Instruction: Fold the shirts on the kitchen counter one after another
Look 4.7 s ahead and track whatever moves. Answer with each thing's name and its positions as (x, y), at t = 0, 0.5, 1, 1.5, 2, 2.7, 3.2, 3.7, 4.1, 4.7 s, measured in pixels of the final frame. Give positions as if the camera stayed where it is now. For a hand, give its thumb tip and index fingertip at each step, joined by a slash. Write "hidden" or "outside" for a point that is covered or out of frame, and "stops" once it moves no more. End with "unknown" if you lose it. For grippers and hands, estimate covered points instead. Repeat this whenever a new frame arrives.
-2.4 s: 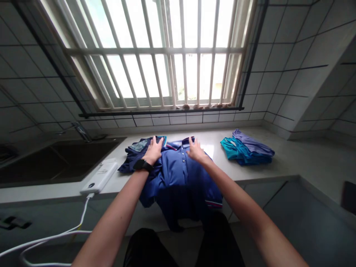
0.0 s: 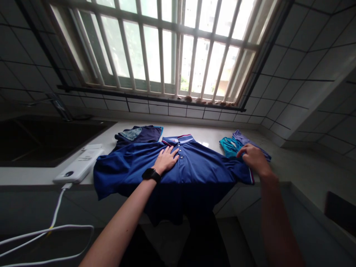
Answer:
right hand: (242, 158)/(233, 159) (183, 150)/(183, 145) (183, 147)/(183, 142) (195, 151)/(199, 146) (241, 158)/(242, 161) (235, 155)/(231, 156) (240, 155)/(236, 150) (218, 156)/(213, 150) (212, 154)/(207, 154) (219, 160)/(211, 158)

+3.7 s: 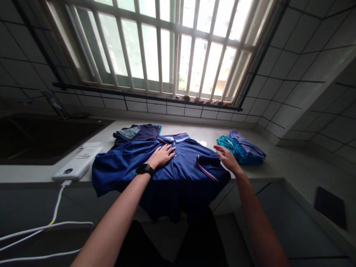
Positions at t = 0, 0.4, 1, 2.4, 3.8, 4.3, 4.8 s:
left hand: (173, 154)/(175, 148) (173, 154)/(175, 149) (173, 155)/(176, 149) (173, 155)/(176, 149) (114, 170)/(101, 160) (109, 177)/(107, 168) unknown
right hand: (215, 154)/(211, 148) (210, 153)/(204, 153) (216, 158)/(209, 156) (197, 159)/(198, 152) (197, 154)/(197, 148) stops

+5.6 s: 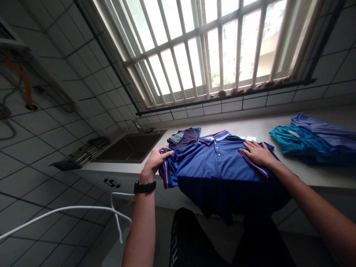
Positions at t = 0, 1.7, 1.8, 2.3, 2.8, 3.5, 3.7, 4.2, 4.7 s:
left hand: (175, 153)/(171, 152) (189, 147)/(187, 143) (189, 140)/(188, 138) (182, 145)/(183, 144) (206, 152)/(207, 147) (194, 173)/(206, 167) (199, 165)/(209, 161) (206, 147)/(209, 146) (203, 170)/(210, 170)

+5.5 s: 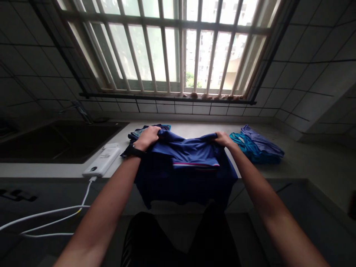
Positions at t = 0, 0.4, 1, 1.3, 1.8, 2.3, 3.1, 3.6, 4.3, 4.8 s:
left hand: (159, 137)/(161, 136) (172, 153)/(177, 144) (169, 160)/(172, 159) (166, 150)/(163, 142) (157, 132)/(158, 130) (170, 172)/(175, 168) (175, 163)/(177, 155) (175, 164)/(177, 157) (177, 165)/(180, 163) (177, 165)/(179, 162)
right hand: (212, 140)/(212, 140) (204, 157)/(199, 148) (217, 154)/(212, 153) (214, 150)/(218, 142) (214, 137)/(214, 136) (206, 175)/(202, 166) (212, 156)/(210, 149) (213, 158)/(212, 152) stops

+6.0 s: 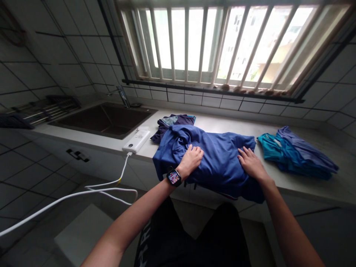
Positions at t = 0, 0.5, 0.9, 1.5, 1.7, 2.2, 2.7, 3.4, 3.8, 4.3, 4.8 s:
blue polo shirt with striped trim: (210, 160) (207, 159) (205, 159) (206, 159) (206, 159) (207, 159) (213, 153) (214, 154) (209, 154) (222, 157) (225, 156)
left hand: (199, 155)/(200, 153) (198, 155)/(200, 152) (197, 155)/(200, 153) (194, 154)/(196, 154) (194, 154)/(196, 154) (196, 154)/(196, 154) (198, 155)/(200, 148) (187, 149)/(194, 145) (194, 150)/(195, 151) (206, 159)/(208, 152) (189, 172)/(203, 164)
right hand: (239, 156)/(237, 149) (239, 156)/(237, 149) (238, 156)/(237, 149) (242, 155)/(242, 149) (242, 155)/(242, 149) (236, 158)/(241, 151) (235, 136)/(234, 132) (234, 174)/(232, 179) (233, 148)/(236, 145) (225, 139)/(226, 135) (231, 192)/(228, 173)

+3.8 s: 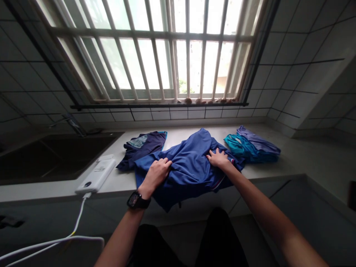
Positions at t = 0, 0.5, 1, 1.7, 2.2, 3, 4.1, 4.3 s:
blue polo shirt with striped trim: (186, 167) (198, 166) (200, 165) (199, 165) (199, 172) (196, 161) (190, 165) (190, 164)
left hand: (170, 167)/(171, 167) (182, 174)/(183, 166) (169, 192)/(180, 180) (162, 191)/(182, 188) (167, 191)/(177, 192) (182, 160)/(180, 157) (174, 195)/(180, 175) (163, 189)/(178, 179)
right hand: (206, 154)/(209, 151) (198, 148)/(198, 144) (213, 199)/(206, 182) (221, 194)/(207, 196) (221, 189)/(213, 190) (212, 157)/(209, 154) (205, 184)/(193, 169) (206, 192)/(194, 183)

